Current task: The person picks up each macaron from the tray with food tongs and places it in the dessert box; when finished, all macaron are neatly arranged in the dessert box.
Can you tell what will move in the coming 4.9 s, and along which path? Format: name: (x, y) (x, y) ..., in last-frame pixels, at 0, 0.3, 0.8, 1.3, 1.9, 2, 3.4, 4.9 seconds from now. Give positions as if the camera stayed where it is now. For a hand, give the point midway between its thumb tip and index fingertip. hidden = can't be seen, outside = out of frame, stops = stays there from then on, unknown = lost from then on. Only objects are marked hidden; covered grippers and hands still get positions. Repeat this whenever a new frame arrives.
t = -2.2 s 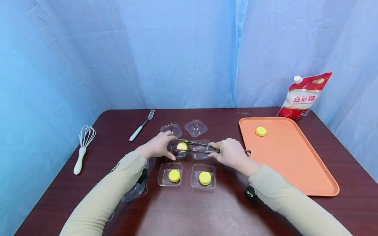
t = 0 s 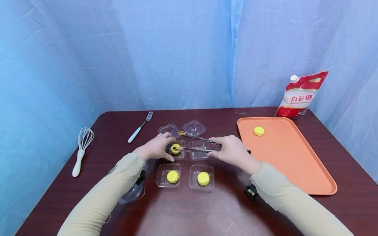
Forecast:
metal food tongs: (211, 146) (224, 139) (260, 133) (284, 133) (286, 138) (286, 138) (287, 141) (278, 138)
yellow macaron: (259, 131) (259, 131) (259, 131) (259, 131) (259, 131) (259, 131) (259, 130) (244, 124)
left hand: (179, 150) (179, 150) (179, 150) (179, 150) (179, 150) (179, 150) (198, 146) (200, 149)
right hand: (210, 146) (225, 140) (257, 135) (280, 135) (285, 141) (285, 141) (286, 146) (276, 138)

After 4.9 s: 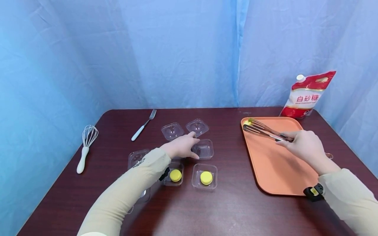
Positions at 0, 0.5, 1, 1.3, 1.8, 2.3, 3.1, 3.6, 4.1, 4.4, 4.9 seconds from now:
metal food tongs: (283, 138) (268, 140) (252, 144) (244, 148) (241, 149) (242, 150) (242, 149) (242, 147) (237, 146) (234, 148) (233, 149)
yellow macaron: (248, 124) (232, 127) (215, 135) (208, 141) (205, 145) (206, 150) (203, 152) stops
left hand: (203, 148) (203, 149) (203, 148) (203, 148) (203, 149) (203, 149) (203, 149) (203, 149) (203, 148) (201, 145) (193, 143)
right hand: (281, 138) (266, 141) (250, 144) (242, 148) (239, 149) (239, 149) (240, 148) (240, 142) (237, 139) (235, 141) (232, 142)

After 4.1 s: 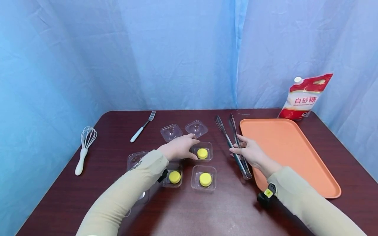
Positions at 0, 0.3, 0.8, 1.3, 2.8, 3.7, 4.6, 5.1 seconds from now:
clear domed plastic lid: (139, 193) (139, 193) (139, 193) (139, 193) (139, 193) (135, 188) (132, 188) (130, 192)
left hand: (202, 149) (200, 146) (192, 145) (188, 146) (162, 156) (144, 188) (141, 196) (137, 193)
right hand: (236, 140) (234, 142) (231, 144) (232, 144) (235, 140) (223, 161) (218, 169) (217, 171)

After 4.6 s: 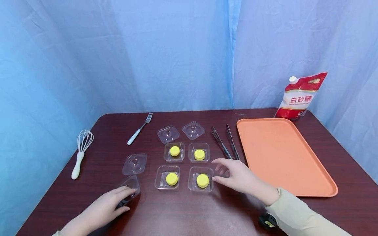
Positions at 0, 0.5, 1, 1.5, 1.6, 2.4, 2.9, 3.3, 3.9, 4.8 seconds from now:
clear domed plastic lid: (127, 191) (125, 194) (133, 183) (147, 170) (151, 168) (183, 157) (192, 156) (197, 159) (199, 168) (200, 176)
left hand: (138, 198) (134, 195) (136, 181) (149, 168) (152, 165) (179, 153) (189, 149) (192, 155) (196, 167) (200, 174)
right hand: (215, 170) (214, 171) (208, 171) (202, 171) (201, 170) (194, 164) (200, 159) (202, 162) (204, 169) (205, 175)

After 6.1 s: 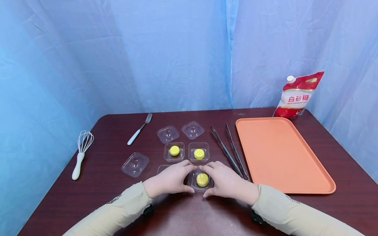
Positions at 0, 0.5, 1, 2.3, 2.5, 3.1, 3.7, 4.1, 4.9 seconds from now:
left hand: (199, 178) (198, 178) (197, 174) (156, 166) (150, 167) (147, 169) (148, 169) (147, 169) (136, 155)

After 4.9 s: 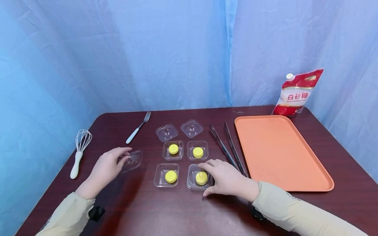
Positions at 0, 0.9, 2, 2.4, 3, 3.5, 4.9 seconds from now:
clear domed plastic lid: (131, 161) (150, 154) (176, 150) (177, 151) (171, 159) (168, 171) (168, 176)
left hand: (134, 153) (146, 146) (172, 146) (174, 147) (171, 157) (168, 167) (165, 175)
right hand: (204, 178) (200, 168) (185, 153) (186, 154) (181, 162) (174, 170) (171, 176)

